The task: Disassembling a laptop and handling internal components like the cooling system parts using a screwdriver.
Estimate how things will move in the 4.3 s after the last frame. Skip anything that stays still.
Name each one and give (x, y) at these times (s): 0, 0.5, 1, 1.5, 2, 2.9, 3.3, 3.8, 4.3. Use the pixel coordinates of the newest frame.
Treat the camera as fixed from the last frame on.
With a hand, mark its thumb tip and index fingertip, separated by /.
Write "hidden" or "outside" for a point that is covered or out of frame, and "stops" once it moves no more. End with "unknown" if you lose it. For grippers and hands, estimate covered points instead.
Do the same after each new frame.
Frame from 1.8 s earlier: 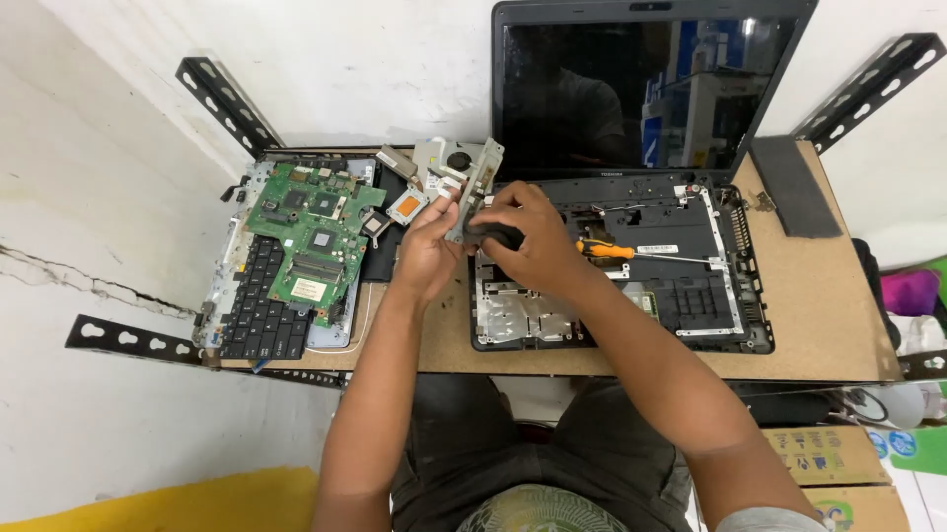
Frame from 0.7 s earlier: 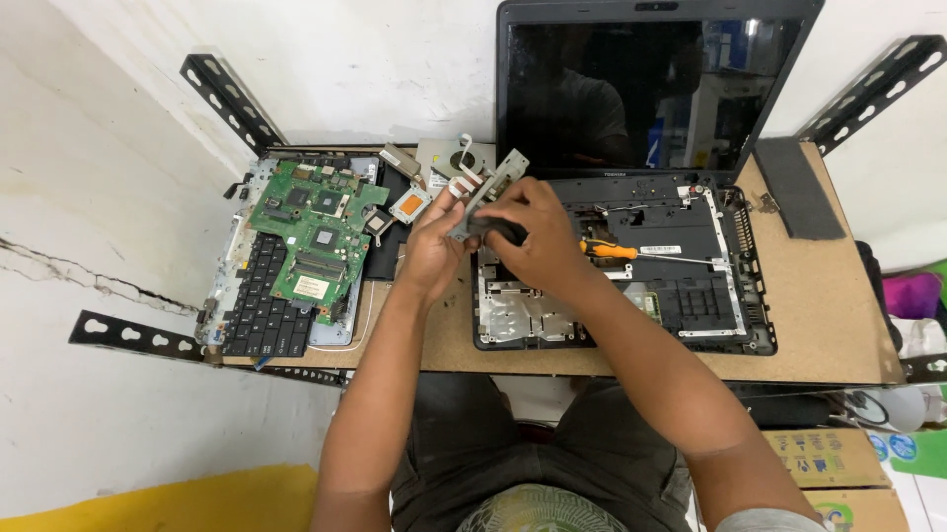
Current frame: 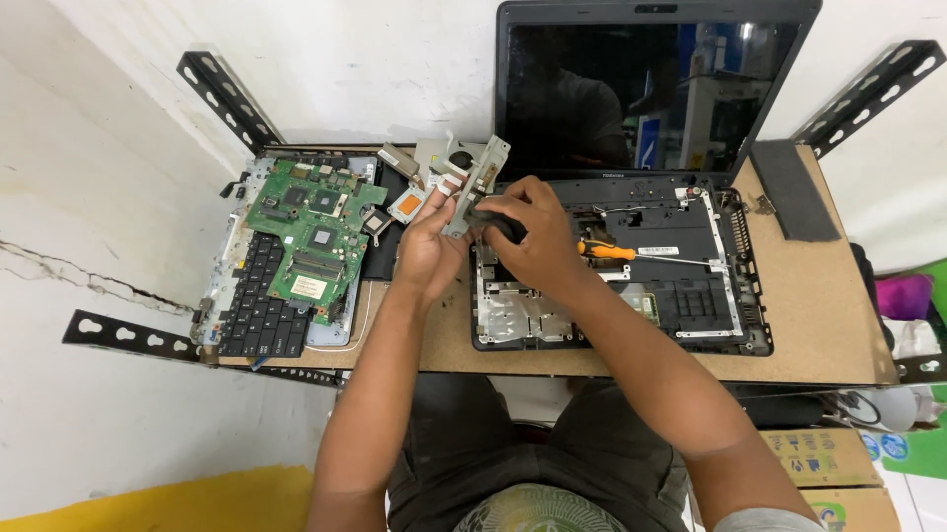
metal bracket with white ribbon cable: (476, 185) (470, 185) (464, 188) (465, 189) (463, 191) (453, 187) stops
folded black sandpaper piece: (500, 223) (491, 242) (498, 234) (496, 239) (499, 239) (508, 222) (491, 243) stops
right hand: (490, 217)/(476, 208) (472, 243)/(460, 234) (486, 228)/(470, 222) (478, 236)/(466, 227) (483, 234)/(468, 230) (503, 220)/(487, 208) (482, 245)/(468, 235) (473, 240)/(470, 231) (478, 237)/(476, 233)

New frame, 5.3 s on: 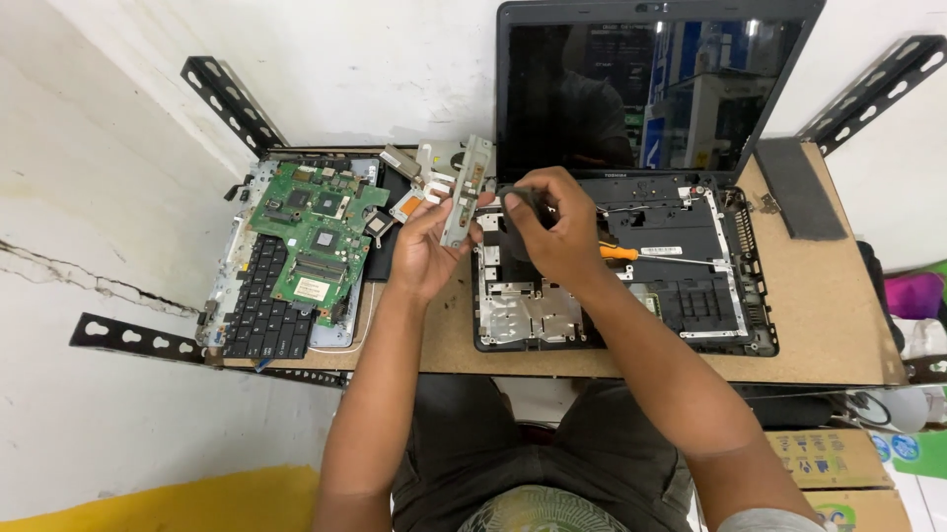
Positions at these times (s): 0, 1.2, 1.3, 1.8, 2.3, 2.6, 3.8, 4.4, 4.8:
metal bracket with white ribbon cable: (468, 191) (478, 211) (477, 211) (478, 213) (479, 215) (480, 217) (477, 208) stops
folded black sandpaper piece: (530, 204) (514, 209) (515, 203) (508, 214) (522, 209) (527, 202) (517, 210) (531, 195) (544, 190)
left hand: (450, 201)/(462, 191) (464, 219)/(485, 194) (465, 215)/(491, 200) (464, 221)/(483, 216) (468, 219)/(490, 207) (467, 220)/(489, 203) (462, 219)/(483, 189) (461, 216)/(483, 189) (454, 218)/(474, 189)
right hand: (512, 193)/(514, 188) (500, 204)/(492, 191) (503, 198)/(495, 186) (497, 204)/(489, 197) (516, 196)/(501, 194) (524, 192)/(510, 191) (510, 203)/(498, 199) (524, 192)/(515, 182) (535, 184)/(530, 174)

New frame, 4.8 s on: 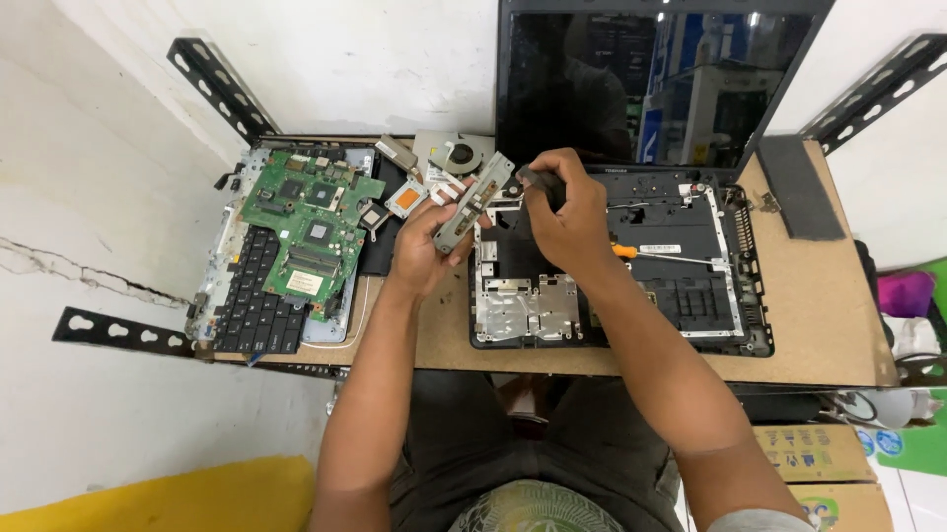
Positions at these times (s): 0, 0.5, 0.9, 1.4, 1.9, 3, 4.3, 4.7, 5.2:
metal bracket with white ribbon cable: (473, 202) (472, 200) (481, 205) (483, 207) (483, 210) (481, 212) (488, 220) (467, 207) (466, 196)
folded black sandpaper piece: (546, 186) (529, 197) (520, 204) (520, 212) (543, 196) (543, 201) (548, 194) (546, 193) (538, 204)
left hand: (453, 212)/(474, 183) (453, 213)/(475, 182) (462, 217)/(485, 183) (469, 214)/(490, 197) (471, 207)/(486, 214) (464, 213)/(492, 198) (478, 221)/(495, 210) (449, 207)/(474, 187) (447, 207)/(459, 189)
right hand: (537, 179)/(532, 169) (516, 194)/(511, 182) (517, 198)/(505, 184) (515, 205)/(505, 194) (541, 181)/(530, 167) (543, 177)/(524, 169) (541, 181)/(536, 168) (541, 179)/(545, 167) (541, 188)/(550, 156)

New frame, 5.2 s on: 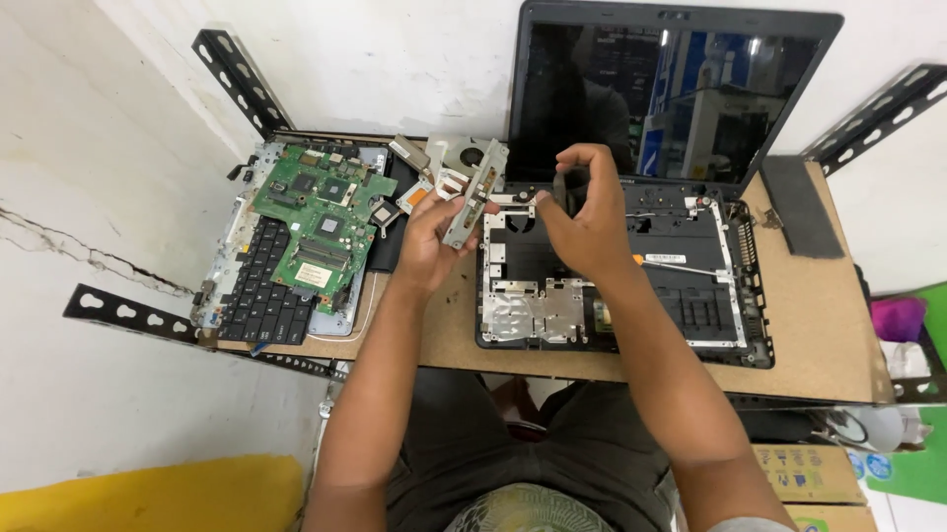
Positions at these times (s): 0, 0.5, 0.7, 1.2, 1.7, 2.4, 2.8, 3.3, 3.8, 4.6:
metal bracket with white ribbon cable: (475, 195) (488, 196) (489, 195) (519, 179) (534, 167) (537, 193) (542, 198) stops
folded black sandpaper piece: (568, 191) (774, 173) (793, 196) (801, 215) stops
orange and black screwdriver: (644, 260) (644, 260) (644, 260) (644, 260) (635, 257) (665, 146) (678, 161) (660, 172) (658, 166) (655, 160)
left hand: (455, 205)/(468, 188) (478, 207)/(482, 204) (481, 205)/(481, 204) (509, 187)/(518, 183) (516, 169)/(537, 154) (527, 184)/(547, 180) (535, 193)/(549, 205) (533, 196)/(552, 187) (539, 196)/(550, 191) (538, 196)/(550, 200)
right hand: (552, 188)/(563, 157) (753, 176)/(779, 163) (779, 202)/(790, 182) (742, 199)/(767, 179) (608, 262)/(603, 246) (663, 138)/(694, 115) (705, 158)/(739, 128) (688, 178)/(729, 130) (694, 169)/(733, 112) (674, 153)/(738, 108)

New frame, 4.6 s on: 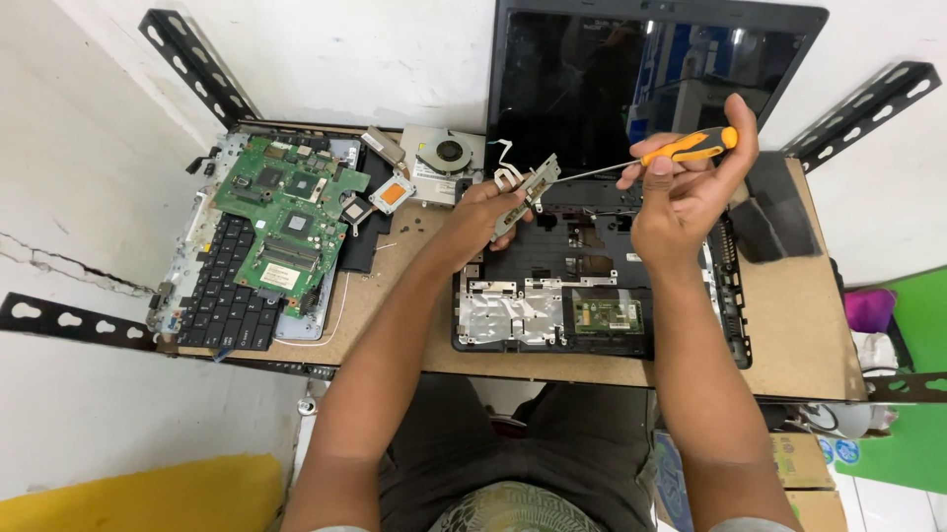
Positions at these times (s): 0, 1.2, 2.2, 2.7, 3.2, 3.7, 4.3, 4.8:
right hand: (665, 153)/(732, 106) (654, 148)/(702, 118) (715, 143)/(709, 132) (676, 160)/(710, 130) (691, 160)/(724, 130) (702, 148)/(734, 112) (717, 147)/(749, 120) (717, 149)/(746, 112)

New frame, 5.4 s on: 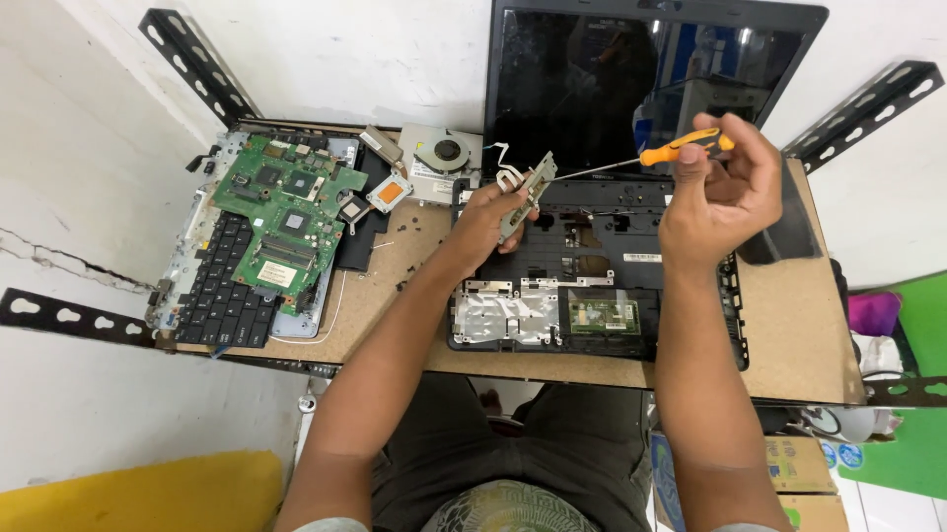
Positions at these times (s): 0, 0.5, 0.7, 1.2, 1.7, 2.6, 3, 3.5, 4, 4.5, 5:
metal bracket with white ribbon cable: (528, 195) (525, 189) (521, 180) stops
left hand: (526, 193)/(535, 197) (523, 190)/(534, 188) (522, 196)/(526, 198) (520, 200)/(529, 173) (524, 200)/(528, 211) (525, 202)/(531, 209) (522, 198)/(531, 193) (524, 198)/(531, 191) (516, 205)/(520, 174) (519, 204)/(523, 172) (527, 203)/(532, 173)
right hand: (692, 146)/(726, 120) (693, 150)/(724, 118) (682, 150)/(717, 118) (682, 144)/(720, 122) (689, 142)/(721, 113) (695, 143)/(717, 109) (694, 145)/(714, 110) (693, 143)/(732, 129) (671, 138)/(693, 125) (664, 141)/(712, 116) (661, 142)/(700, 114)

